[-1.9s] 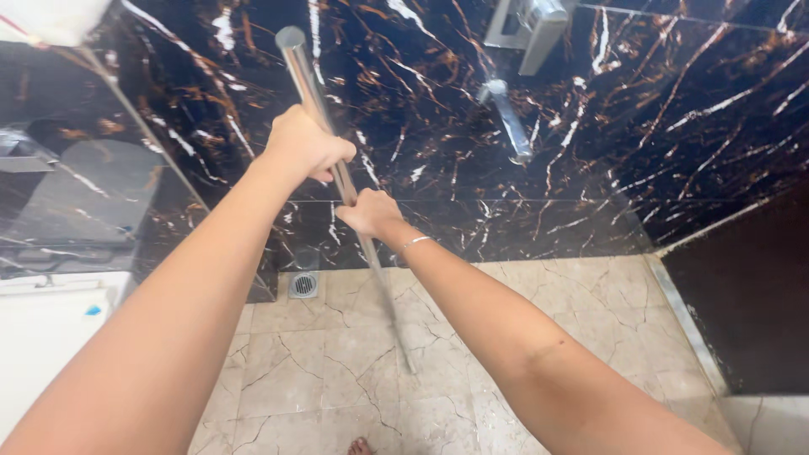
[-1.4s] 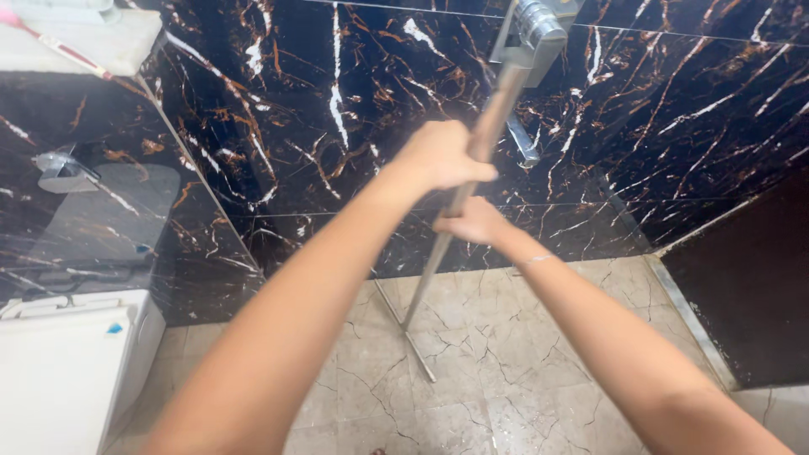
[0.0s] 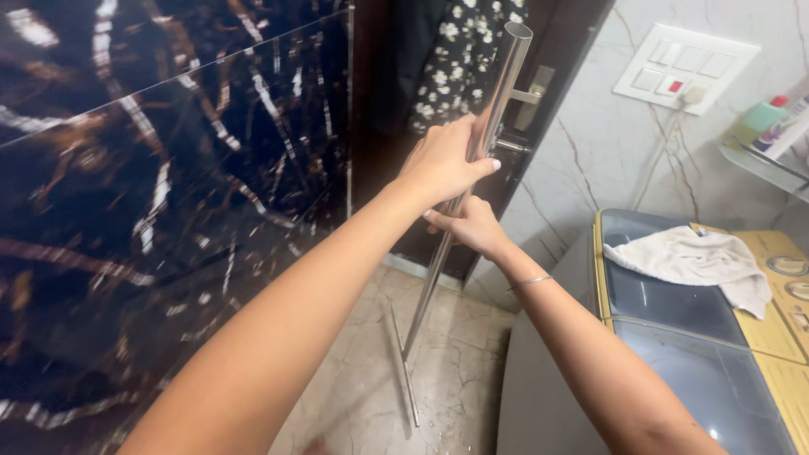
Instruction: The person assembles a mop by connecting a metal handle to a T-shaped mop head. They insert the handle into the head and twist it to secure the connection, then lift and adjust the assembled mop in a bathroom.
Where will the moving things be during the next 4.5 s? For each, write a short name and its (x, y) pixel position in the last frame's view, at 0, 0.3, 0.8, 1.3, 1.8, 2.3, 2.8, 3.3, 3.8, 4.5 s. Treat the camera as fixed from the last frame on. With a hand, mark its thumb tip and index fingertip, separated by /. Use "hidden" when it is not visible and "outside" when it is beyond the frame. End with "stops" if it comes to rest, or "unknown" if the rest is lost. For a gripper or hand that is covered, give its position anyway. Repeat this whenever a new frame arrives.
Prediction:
metal floor squeegee mop: (445, 245) (498, 196) (556, 162) (604, 151) (628, 165) (616, 190) (605, 192) (672, 159) (707, 210) (587, 241)
left hand: (492, 166)/(475, 148) (547, 121)/(540, 94) (622, 109)/(624, 91) (676, 115)/(688, 98) (698, 124)/(705, 112) (690, 155)/(691, 144) (699, 157)/(700, 147) (672, 154)/(649, 157) (700, 211)/(676, 203) (633, 244)/(652, 226)
right hand: (428, 214)/(435, 213) (488, 168)/(499, 178) (561, 141)/(563, 163) (611, 134)/(610, 155) (640, 161)/(645, 170) (631, 189)/(627, 192) (643, 191)/(636, 198) (609, 178)/(610, 183) (630, 212)/(636, 220) (623, 225)/(617, 232)

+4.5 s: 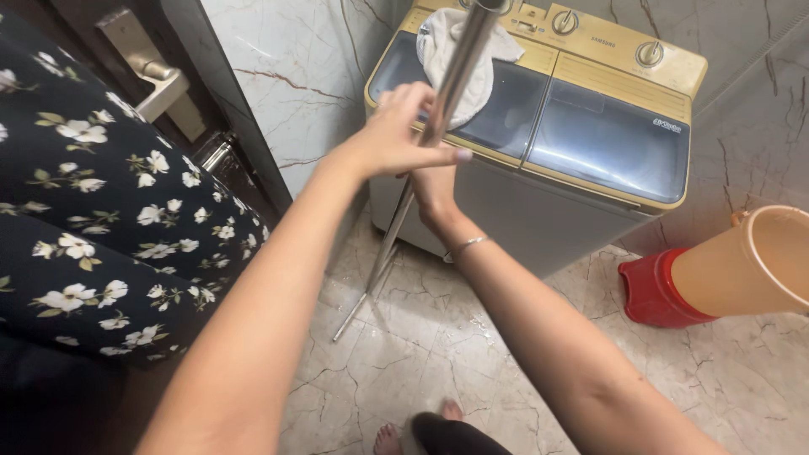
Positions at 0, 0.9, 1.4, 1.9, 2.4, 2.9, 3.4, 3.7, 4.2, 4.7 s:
metal floor squeegee mop: (407, 197) (411, 180) (436, 221) (507, 271) (696, 345) (797, 404) (614, 311) (506, 285) (543, 303) outside
left hand: (453, 162)/(425, 113) (380, 220)/(366, 216) (392, 241)/(377, 242) (489, 283)/(476, 275) (664, 348)/(653, 339) (724, 396)/(717, 380) (559, 310)/(551, 296) (481, 290)/(459, 279) (501, 293)/(494, 291) outside
right hand: (403, 141)/(406, 152) (387, 167)/(402, 196) (409, 209)/(418, 234) (551, 234)/(552, 262) outside outside (773, 297)/(766, 325) (606, 270)/(590, 287) (689, 285)/(677, 322) outside

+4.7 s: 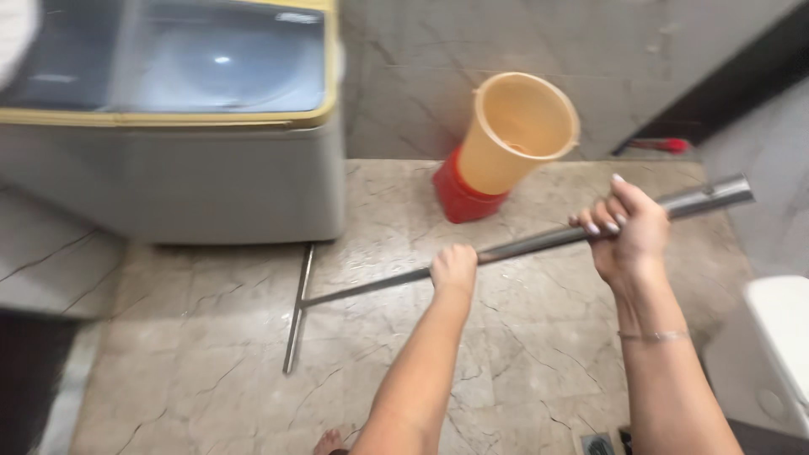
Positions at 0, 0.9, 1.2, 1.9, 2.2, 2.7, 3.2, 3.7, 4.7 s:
metal floor squeegee mop: (493, 253) (782, 408) (651, 318) (532, 272) (535, 264) (548, 261) (510, 196) (576, 308) (754, 441)
left hand: (468, 259)/(465, 263) (708, 412)/(704, 397) (590, 320)/(595, 313) (494, 275)/(496, 266) (499, 268)/(500, 261) (513, 265)/(511, 259) (493, 223)/(491, 193) (540, 296)/(536, 292) (694, 439)/(671, 402)
right hand: (626, 178)/(636, 219) outside outside (664, 301)/(641, 325) (656, 295)/(633, 317) (687, 287)/(667, 317) (567, 195)/(552, 206) (717, 335)/(676, 346) outside

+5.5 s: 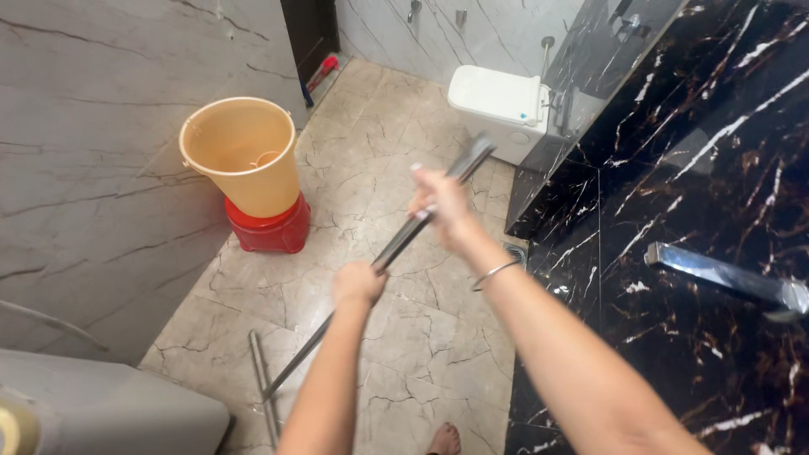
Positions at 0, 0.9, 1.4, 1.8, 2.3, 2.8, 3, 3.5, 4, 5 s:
metal floor squeegee mop: (384, 258) (541, 211) (359, 198) (266, 232) (308, 260) (448, 225) (511, 212) (551, 195) (349, 167) (430, 169)
left hand: (384, 269)/(367, 272) (546, 235)/(527, 237) (373, 220)/(357, 219) (275, 256)/(264, 246) (317, 279)/(307, 271) (439, 247)/(433, 246) (503, 240)/(493, 233) (552, 228)/(534, 224) (357, 202)/(346, 204) (433, 196)/(420, 194)
right hand: (415, 166)/(427, 185) (575, 103)/(586, 127) (398, 66)/(411, 96) (299, 162)/(314, 187) (356, 201)/(354, 236) (516, 132)/(524, 155) (591, 107)/(604, 129) (600, 68)/(624, 90) (352, 41)/(370, 62) (470, 57)/(482, 71)

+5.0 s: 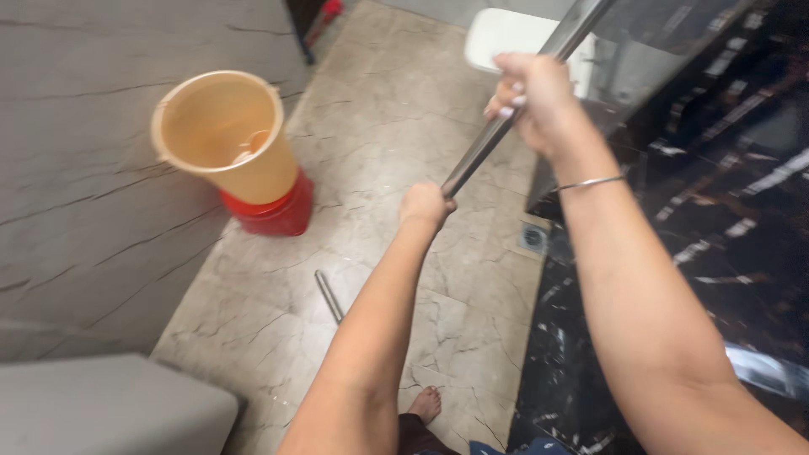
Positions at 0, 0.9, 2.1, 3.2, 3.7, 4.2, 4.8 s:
metal floor squeegee mop: (453, 185) (731, 267) outside outside (710, 250) (711, 196) outside
left hand: (454, 205)/(439, 201) (683, 306)/(671, 274) outside outside (800, 210)/(793, 207) outside outside
right hand: (499, 58)/(518, 76) outside outside outside (666, 261)/(660, 287) (743, 186)/(718, 211) outside

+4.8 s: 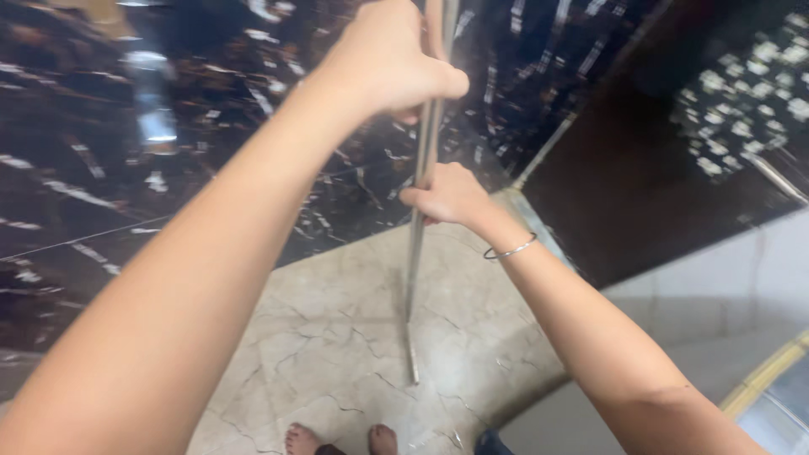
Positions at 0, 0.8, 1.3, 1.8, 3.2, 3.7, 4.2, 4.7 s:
metal floor squeegee mop: (421, 179) (479, 240) (209, 274) (2, 348) hidden hidden hidden hidden
left hand: (455, 80)/(428, 77) (499, 199)/(481, 196) (103, 152)/(84, 139) outside unknown
right hand: (405, 193)/(419, 208) (468, 253)/(482, 265) (167, 238)/(195, 240) outside unknown

